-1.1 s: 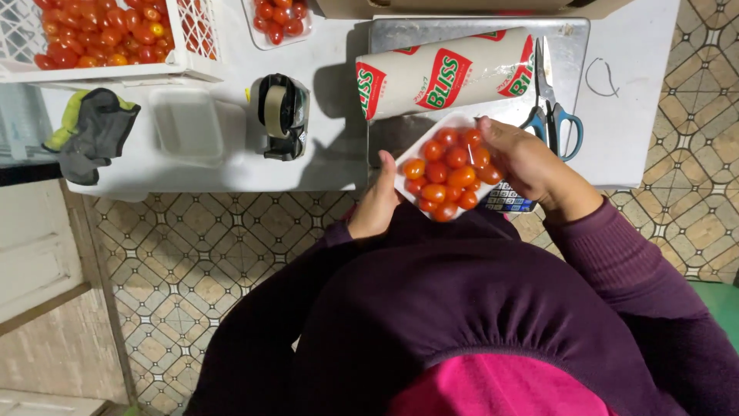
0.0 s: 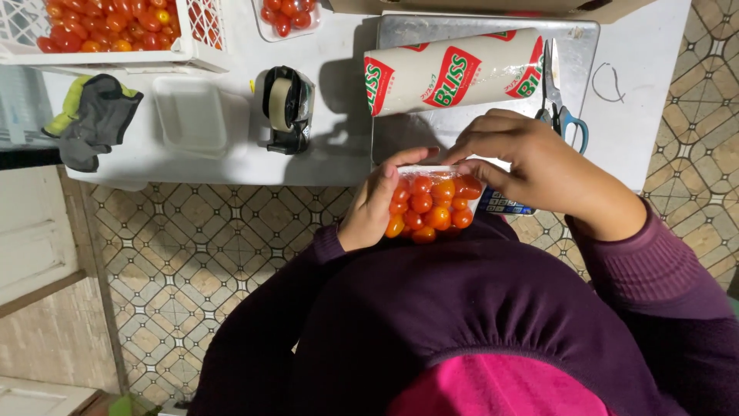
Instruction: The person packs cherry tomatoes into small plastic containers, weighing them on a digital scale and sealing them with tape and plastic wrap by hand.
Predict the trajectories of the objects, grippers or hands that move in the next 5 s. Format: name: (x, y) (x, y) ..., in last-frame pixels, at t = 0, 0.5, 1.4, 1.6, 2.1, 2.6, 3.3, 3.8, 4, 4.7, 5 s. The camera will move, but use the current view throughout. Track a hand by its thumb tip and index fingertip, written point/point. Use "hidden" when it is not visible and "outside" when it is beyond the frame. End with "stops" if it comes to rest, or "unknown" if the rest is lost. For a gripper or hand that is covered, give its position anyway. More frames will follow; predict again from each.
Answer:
white tray of cherry tomatoes: (433, 203) (431, 202) (439, 197) (440, 195) (435, 193) (439, 196) (438, 192) (447, 195) (448, 195) (451, 205) (446, 200)
left hand: (393, 167)/(427, 153) (402, 157)/(441, 160) (415, 152)/(423, 150) (423, 140)/(429, 145) (414, 139)/(414, 146) (444, 152)/(439, 154) (437, 135)/(438, 144) (441, 130)/(437, 137) (443, 125)/(441, 132) (437, 139)/(434, 148) (440, 141)/(433, 147)
right hand: (463, 165)/(442, 163) (424, 169)/(429, 158) (435, 143)/(426, 142) (438, 131)/(434, 146) (431, 128)/(433, 133) (436, 126)/(432, 139) (464, 147)/(470, 156) (451, 122)/(454, 145) (455, 126)/(456, 145) (459, 139)/(457, 142) (453, 140)/(456, 146)

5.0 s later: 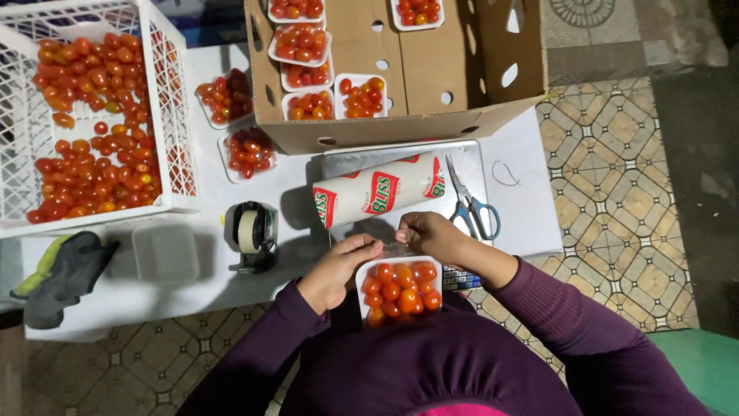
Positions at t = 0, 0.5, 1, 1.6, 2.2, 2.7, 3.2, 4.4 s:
white tray of cherry tomatoes: (400, 290) (401, 289) (410, 283) (409, 275) (223, 159) (235, 112) (233, 106) (233, 106)
Bliss plastic wrap roll: (379, 191) (379, 191) (379, 191) (379, 191) (379, 191) (379, 191) (381, 190) (281, 200)
left hand: (383, 242)/(379, 248) (386, 250)/(382, 253) (406, 254)/(399, 270) (363, 255)/(382, 260) (167, 160)/(192, 156) (196, 100)/(211, 113) (311, 161)/(308, 149) (318, 193)/(265, 183)
right hand: (395, 238)/(399, 243) (401, 253)/(396, 264) (429, 224)/(418, 221) (429, 238)/(412, 255) (457, 229)/(447, 227) (546, 276)/(527, 276) (521, 39)/(519, 27) outside

